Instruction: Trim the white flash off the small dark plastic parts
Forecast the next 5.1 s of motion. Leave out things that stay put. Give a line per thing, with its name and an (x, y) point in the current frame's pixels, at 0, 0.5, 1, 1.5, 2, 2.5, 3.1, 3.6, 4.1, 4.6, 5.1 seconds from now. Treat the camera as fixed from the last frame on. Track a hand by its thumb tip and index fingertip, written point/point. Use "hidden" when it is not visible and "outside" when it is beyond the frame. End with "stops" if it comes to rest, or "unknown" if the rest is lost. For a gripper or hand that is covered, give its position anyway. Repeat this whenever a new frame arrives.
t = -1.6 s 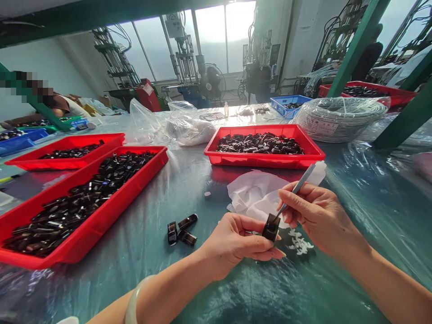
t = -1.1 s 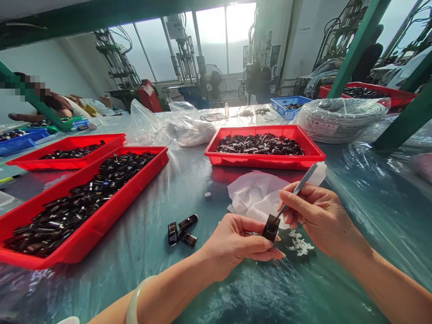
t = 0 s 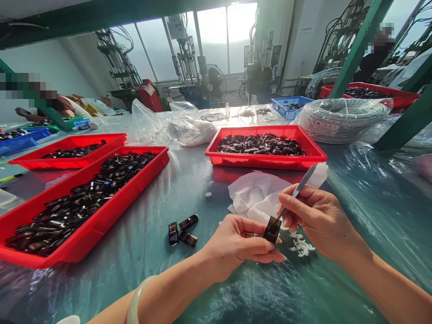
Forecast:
small dark plastic shell: (272, 229) (272, 230) (272, 230) (271, 231) (272, 232) (281, 251) (283, 256) (273, 237) (281, 254) (281, 253) (279, 249)
metal tweezers: (297, 192) (295, 193) (295, 193) (294, 193) (299, 191) (312, 185) (292, 196) (283, 202) stops
small white oval insert: hidden hidden hidden hidden hidden (283, 233) (283, 236) (272, 223) (277, 234) (278, 231) (276, 228)
left hand: (283, 247)/(285, 238) (282, 247)/(284, 237) (282, 247)/(285, 239) (276, 223)/(282, 240) (275, 225)/(282, 241) (292, 260)/(296, 245) (292, 262)/(298, 249) (286, 250)/(283, 233) (287, 259)/(294, 246) (289, 254)/(298, 242) (288, 249)/(295, 239)
right hand: (278, 195)/(283, 202) (279, 197)/(282, 202) (278, 195)/(281, 202) (277, 195)/(281, 202) (280, 192)/(284, 199) (296, 181)/(298, 193) (294, 204)/(296, 210) (277, 210)/(271, 218) (278, 227)/(277, 246) (280, 232)/(279, 247) (279, 231)/(278, 245)

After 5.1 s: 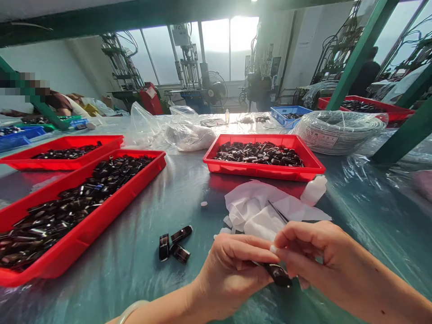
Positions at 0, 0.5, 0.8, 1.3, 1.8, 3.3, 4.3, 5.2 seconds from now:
small dark plastic shell: (279, 274) (268, 258) (273, 262) (278, 279) (279, 282) outside outside outside
small white oval insert: (275, 248) (276, 245) (274, 246) (278, 255) (280, 256) (275, 242) (274, 245) (276, 246)
left hand: (288, 275)/(296, 263) (286, 273)/(286, 259) (293, 280)/(291, 261) (296, 284)/(301, 269) (293, 287)/(298, 271) outside outside outside
right hand: (279, 251)/(277, 267) (279, 248)/(268, 254) (280, 249)/(275, 262) (282, 253)/(276, 264) (285, 255)/(289, 274) (276, 249)/(276, 248) stops

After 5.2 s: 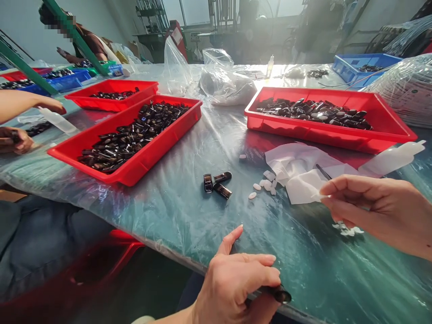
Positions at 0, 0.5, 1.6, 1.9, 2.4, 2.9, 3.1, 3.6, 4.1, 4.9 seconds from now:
small dark plastic shell: (280, 294) (274, 285) (281, 299) (282, 304) (286, 308) (302, 231) (308, 215) (298, 211) (295, 214) (295, 206)
small white oval insert: (322, 196) (322, 195) (321, 197) (321, 196) (317, 201) (322, 215) (325, 203) (312, 202) (308, 206) (301, 199)
left hand: (273, 287)/(287, 287) (278, 289)/(284, 278) (285, 297)/(279, 295) (284, 301)/(281, 297) (276, 290)/(284, 295) (301, 243)/(312, 240) (307, 226)/(319, 230) (297, 221)/(306, 223) (294, 224)/(298, 227) (302, 218)/(308, 221)
right hand: (324, 201)/(320, 198) (323, 201)/(319, 198) (321, 202)/(320, 198) (321, 201)/(318, 197) (320, 204)/(319, 202) (326, 212)/(328, 223) (327, 205)/(328, 211) (316, 205)/(315, 210) (311, 209)/(309, 213) (312, 211)/(298, 221)

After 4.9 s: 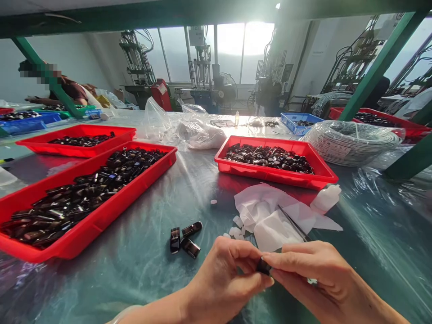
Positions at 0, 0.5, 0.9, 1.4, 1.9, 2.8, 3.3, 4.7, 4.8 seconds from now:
small dark plastic shell: (264, 266) (263, 259) (262, 258) (266, 265) (269, 272) (270, 273) (269, 273) (270, 277) (271, 278)
small white squeeze bottle: (325, 199) (325, 199) (325, 199) (305, 212) (288, 233) (288, 238) (289, 237) stops
small white oval insert: (268, 257) (265, 252) (264, 252) (268, 259) (271, 266) (273, 266) (272, 266) (273, 270) (274, 271)
left hand: (271, 282)/(278, 284) (270, 274)/(272, 276) (274, 276)/(271, 274) (278, 286)/(277, 278) (280, 294)/(278, 287) (280, 296)/(282, 288) (280, 293)/(281, 285) (281, 300)/(280, 295) (282, 302)/(283, 297)
right hand: (277, 273)/(268, 286) (304, 212)/(308, 201) (307, 199)/(335, 188) (305, 210)/(295, 192) (301, 227)/(277, 219) (296, 231)/(274, 224) (299, 231)/(277, 228) (300, 235)/(278, 229) (299, 235)/(278, 231)

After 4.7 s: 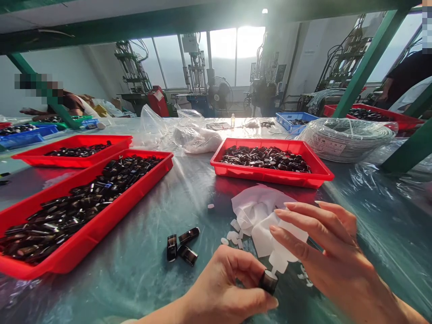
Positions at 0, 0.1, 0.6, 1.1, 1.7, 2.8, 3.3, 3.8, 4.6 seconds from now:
small dark plastic shell: (268, 283) (269, 284) (271, 287) (272, 288) (269, 284) (265, 271) (271, 286) (251, 259) (248, 253)
small white squeeze bottle: (287, 243) (287, 243) (285, 247) (286, 248) (288, 246) (309, 201) (324, 189) (335, 194) hidden
small white oval insert: (271, 274) (272, 276) (274, 280) (275, 281) (272, 277) (267, 262) (276, 278) hidden hidden
left hand: (280, 306)/(279, 301) (281, 308)/(282, 303) (280, 311)/(285, 308) (283, 316)/(286, 312) (280, 308)/(284, 304) (285, 297)/(278, 289) (290, 323)/(261, 288) (275, 281)/(236, 276) (267, 270)/(232, 278)
right hand: (296, 237)/(273, 232) (295, 237)/(273, 234) (297, 239)/(271, 233) (297, 240)/(271, 233) (295, 239)/(273, 233) (296, 210)/(297, 193) (311, 191)/(314, 184) (320, 192)/(328, 196) unknown

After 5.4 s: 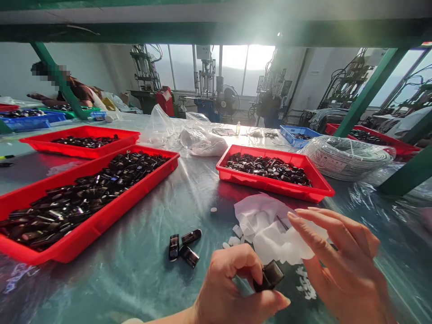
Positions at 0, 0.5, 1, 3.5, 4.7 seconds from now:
small dark plastic shell: (269, 276) (273, 279) (273, 281) hidden (268, 266)
small white squeeze bottle: (300, 243) (299, 246) (298, 248) (330, 217) (330, 217)
small white oval insert: hidden hidden hidden (226, 252) (269, 255)
left hand: (288, 303)/(254, 290) (289, 306)/(255, 292) (287, 306)/(255, 292) outside (286, 281)/(284, 280)
right hand: (314, 238)/(288, 217) (311, 240)/(284, 218) (312, 238)/(286, 224) (230, 249)/(218, 249) (274, 258)/(272, 260)

